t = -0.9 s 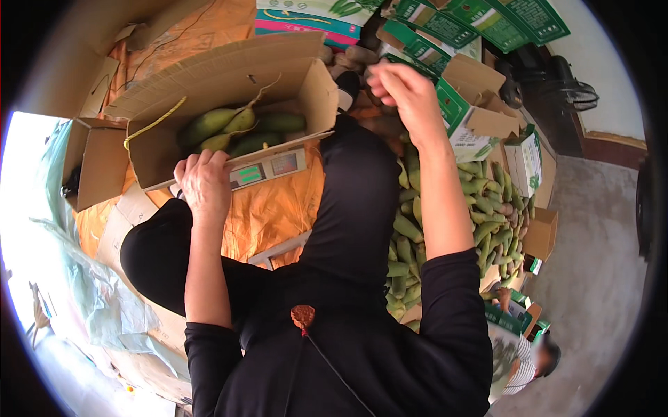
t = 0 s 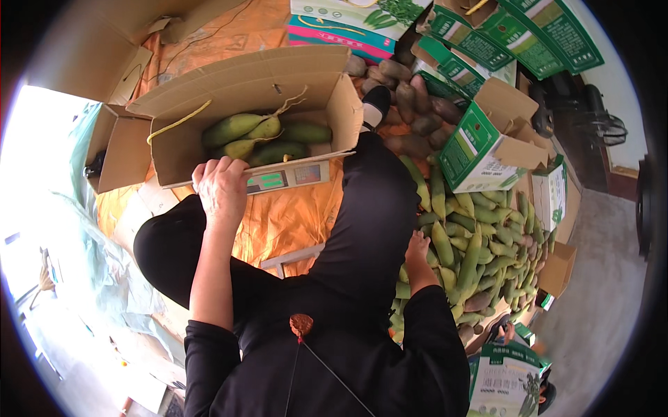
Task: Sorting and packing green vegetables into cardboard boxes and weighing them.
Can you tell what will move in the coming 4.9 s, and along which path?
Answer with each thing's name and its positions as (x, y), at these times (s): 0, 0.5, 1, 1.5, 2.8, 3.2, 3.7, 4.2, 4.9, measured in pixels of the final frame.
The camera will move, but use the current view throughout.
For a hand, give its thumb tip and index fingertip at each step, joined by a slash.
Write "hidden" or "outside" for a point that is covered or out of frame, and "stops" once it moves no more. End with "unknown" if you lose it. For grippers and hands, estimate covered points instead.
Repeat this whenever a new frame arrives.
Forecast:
long green radish: hidden (425, 240) (464, 139) (298, 123) (293, 142) stops
left hand: (245, 174)/(244, 169) (246, 173)/(247, 169) (248, 173)/(248, 169) (247, 170)/(248, 171) (250, 174)/(249, 164) (238, 164)/(224, 141) (186, 164)/(179, 144) (194, 166)/(190, 148) (193, 163)/(183, 146)
right hand: (409, 246)/(410, 240) (428, 239)/(433, 226) (487, 173)/(512, 153) (360, 109)/(367, 83) (394, 225)/(392, 222) (391, 223)/(388, 220) (394, 226)/(393, 223) (435, 237)/(442, 227) (442, 222)/(453, 212)

